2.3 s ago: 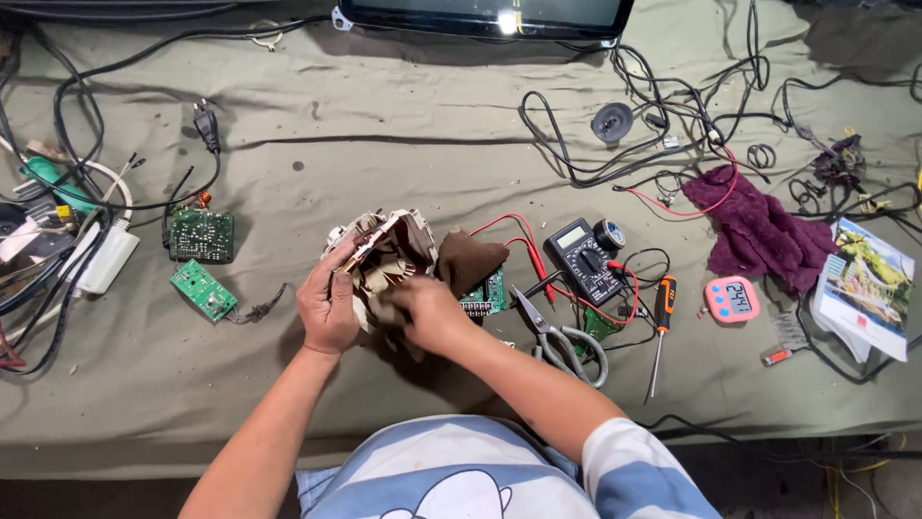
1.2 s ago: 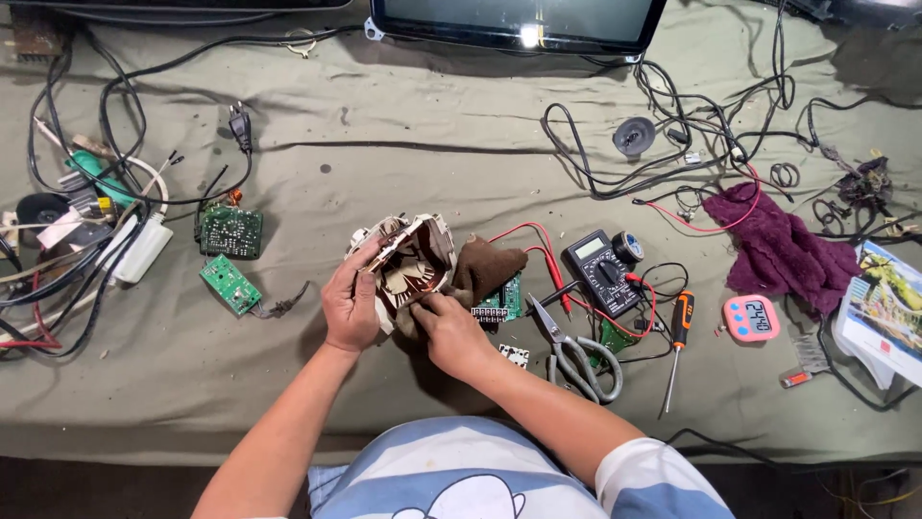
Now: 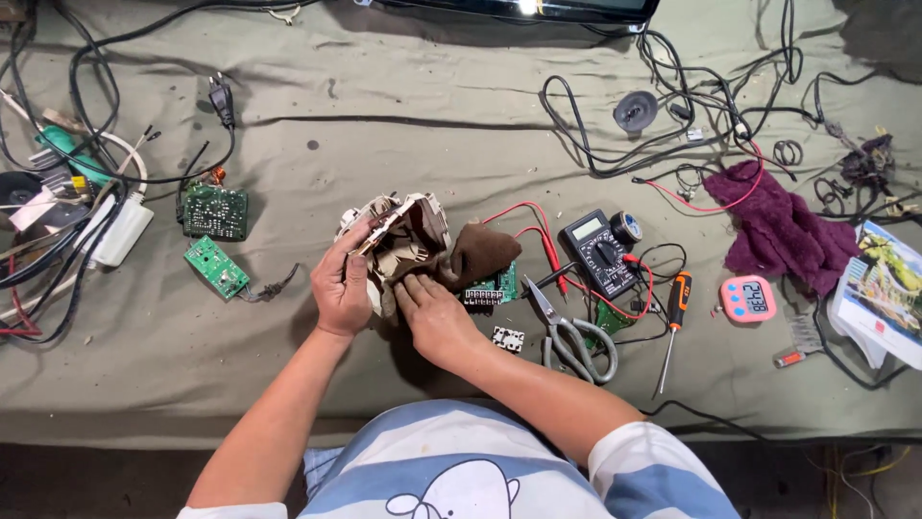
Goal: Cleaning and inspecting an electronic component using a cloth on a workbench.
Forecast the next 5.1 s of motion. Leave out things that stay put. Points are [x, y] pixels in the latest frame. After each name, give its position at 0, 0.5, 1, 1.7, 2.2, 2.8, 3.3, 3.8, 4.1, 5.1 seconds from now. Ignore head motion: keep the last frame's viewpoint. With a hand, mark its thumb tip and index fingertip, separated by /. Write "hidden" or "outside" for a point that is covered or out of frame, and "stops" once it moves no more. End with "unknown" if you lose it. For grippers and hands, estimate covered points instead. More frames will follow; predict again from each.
brown cloth: [454, 264] [456, 269] [402, 232] [417, 218] [423, 218] [430, 206] [441, 203] [440, 208] [444, 213] [446, 223]
right hand: [413, 313]/[397, 285] [449, 268]/[428, 250] [386, 217]/[383, 210] [408, 201]/[407, 196] [406, 215]/[409, 203] [416, 202]/[425, 204] [430, 200]/[435, 197] [429, 207]/[435, 192] [432, 203]/[433, 191] [429, 208]/[430, 203]

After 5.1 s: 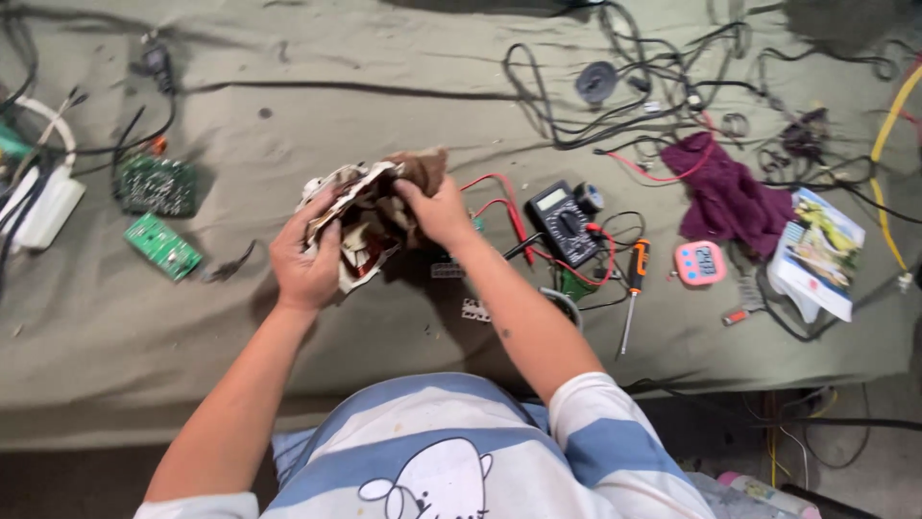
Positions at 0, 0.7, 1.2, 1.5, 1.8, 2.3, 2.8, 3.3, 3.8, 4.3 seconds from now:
brown cloth: [412, 190] [416, 190] [424, 197] [424, 194] [447, 179] [428, 194] [410, 206] [399, 209] [393, 209] [404, 221]
right hand: [393, 174]/[394, 170] [404, 176]/[403, 177] [406, 195]/[408, 173] [402, 197]/[407, 177] [432, 167]/[435, 153] [426, 212]/[430, 205] [421, 212]/[409, 183] [424, 232]/[401, 194] [418, 241]/[402, 194] [415, 248]/[402, 206]

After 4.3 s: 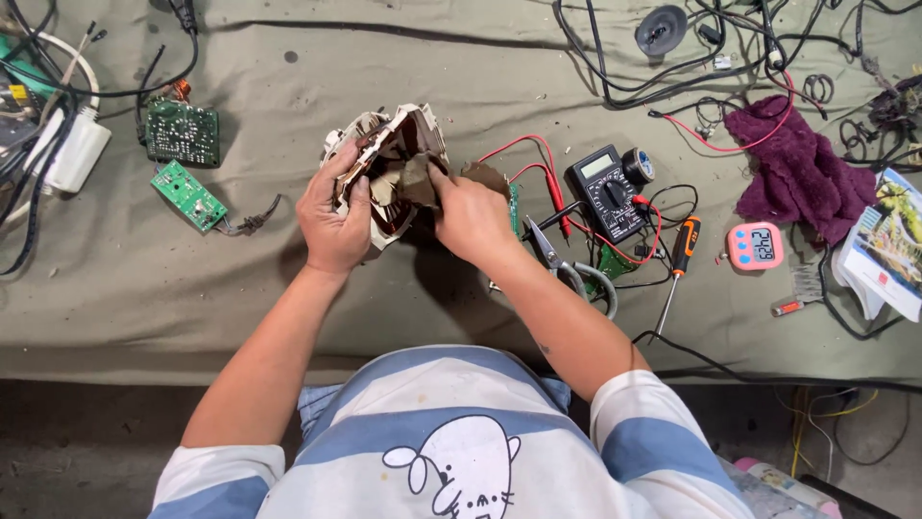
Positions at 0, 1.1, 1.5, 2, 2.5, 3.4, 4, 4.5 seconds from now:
brown cloth: [432, 183] [427, 183] [402, 187] [408, 207] [411, 202] [408, 229] [399, 201] [390, 193]
right hand: [443, 213]/[431, 166] [431, 217]/[427, 163] [426, 215]/[409, 172] [404, 239]/[408, 221] [395, 227]/[393, 188] [406, 257]/[390, 213] [406, 235]/[393, 193] [392, 224]/[385, 188]

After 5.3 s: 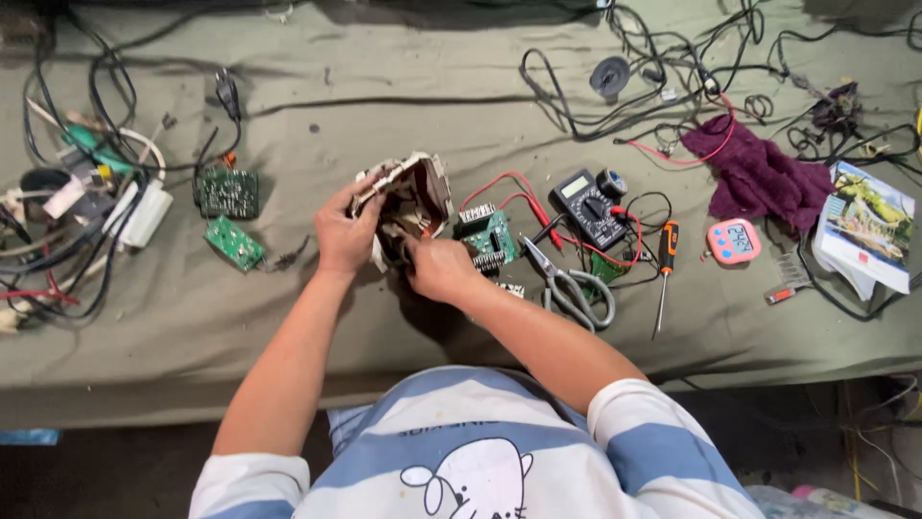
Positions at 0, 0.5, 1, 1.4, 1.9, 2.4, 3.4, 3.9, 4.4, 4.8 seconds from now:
white plastic deflection yoke with copper coils: [402, 206] [396, 187] [395, 197] [401, 209] [407, 213] [404, 209] stops
brown cloth: [399, 245] [396, 210] [398, 225] [402, 232] [406, 284] [413, 280] [412, 276] [415, 273] [419, 177] [408, 163]
left hand: [381, 191]/[370, 172] [382, 202]/[371, 169] [379, 220]/[374, 182] [378, 215]/[378, 183] [382, 201]/[371, 178] [353, 223]/[348, 213] [357, 217]/[351, 210] [365, 214]/[361, 197] [379, 205]/[373, 187] [387, 195]/[375, 184]
right hand: [406, 268]/[414, 249] [384, 219]/[399, 222] [390, 232]/[409, 236] [390, 239]/[409, 239] [419, 283]/[405, 257] [418, 277]/[406, 258] [418, 281]/[409, 261] [415, 278]/[412, 267] [410, 175]/[412, 167] [388, 163]/[405, 168]

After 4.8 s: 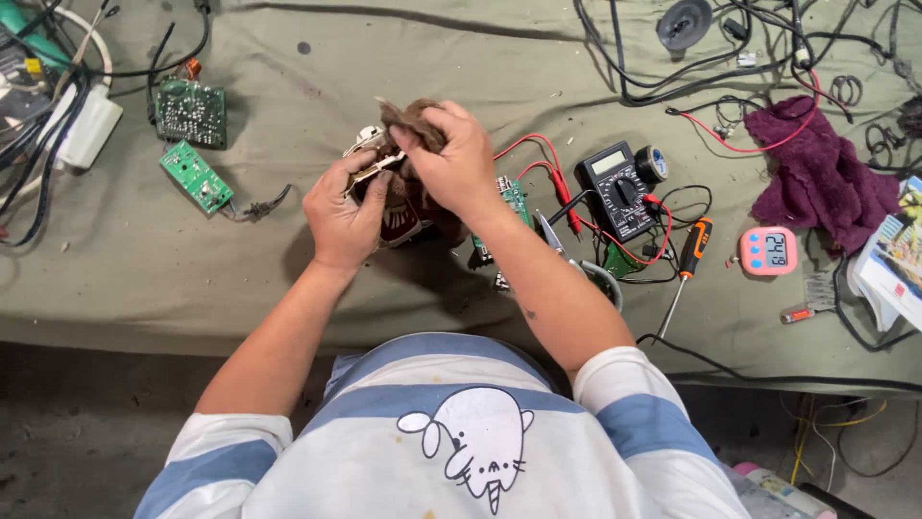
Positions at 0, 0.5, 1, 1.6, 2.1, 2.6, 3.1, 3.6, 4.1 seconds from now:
white plastic deflection yoke with copper coils: [399, 185] [404, 184] [402, 187] [404, 187] [405, 183] [406, 188] [400, 186] [399, 180] [395, 142]
brown cloth: [415, 137] [420, 144] [418, 146] [419, 142] [418, 139] [426, 151] [429, 143] [482, 154] [583, 197]
left hand: [385, 172]/[372, 156] [389, 172]/[374, 158] [389, 170]/[372, 158] [388, 172]/[372, 159] [389, 172]/[373, 159] [389, 173]/[374, 157] [389, 173]/[375, 158] [390, 165]/[375, 146] [383, 185]/[394, 171]
right hand: [390, 134]/[410, 142] [407, 140]/[412, 146] [415, 127]/[414, 145] [404, 161]/[402, 140] [397, 125]/[414, 146] [415, 128]/[410, 127] [427, 133]/[427, 130] [515, 104]/[515, 96] [649, 159]/[644, 151]

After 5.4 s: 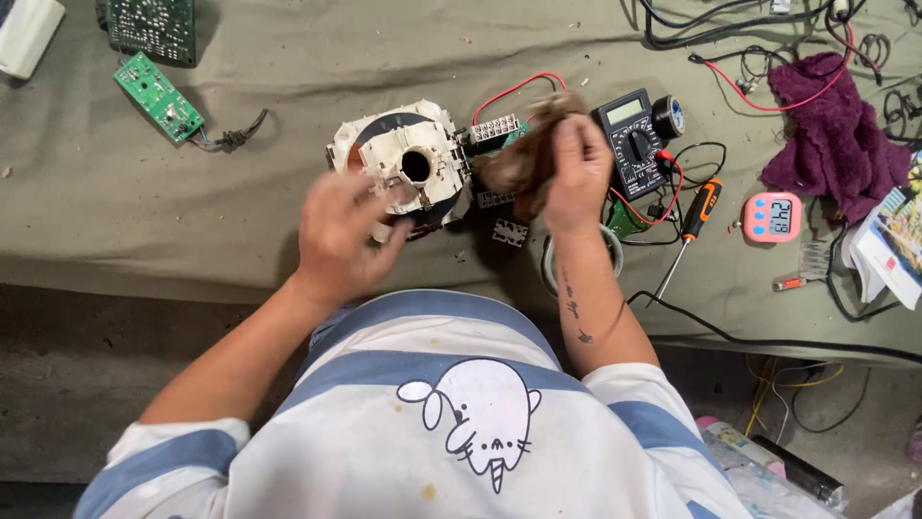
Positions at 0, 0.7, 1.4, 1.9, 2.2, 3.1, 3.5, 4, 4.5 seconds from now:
white plastic deflection yoke with copper coils: [401, 170] [411, 164] [407, 164] [405, 167] [409, 168] [407, 168] [407, 167] [408, 162] [418, 160]
brown cloth: [529, 151] [447, 125] [449, 140] [458, 135] [451, 136] [514, 149] [482, 174] [483, 190] [483, 202]
left hand: [411, 223]/[401, 200] [431, 182]/[408, 138] [434, 187]/[411, 142] [434, 186]/[412, 141] [435, 186]/[411, 142] [434, 186]/[413, 141] stops
right hand: [559, 125]/[553, 127] [422, 191]/[416, 127] [447, 183]/[453, 171] [461, 143]/[465, 145] [445, 165]/[457, 158] [509, 148]/[522, 135] [455, 200]/[448, 165] [458, 219]/[451, 179] [446, 232]/[441, 184]

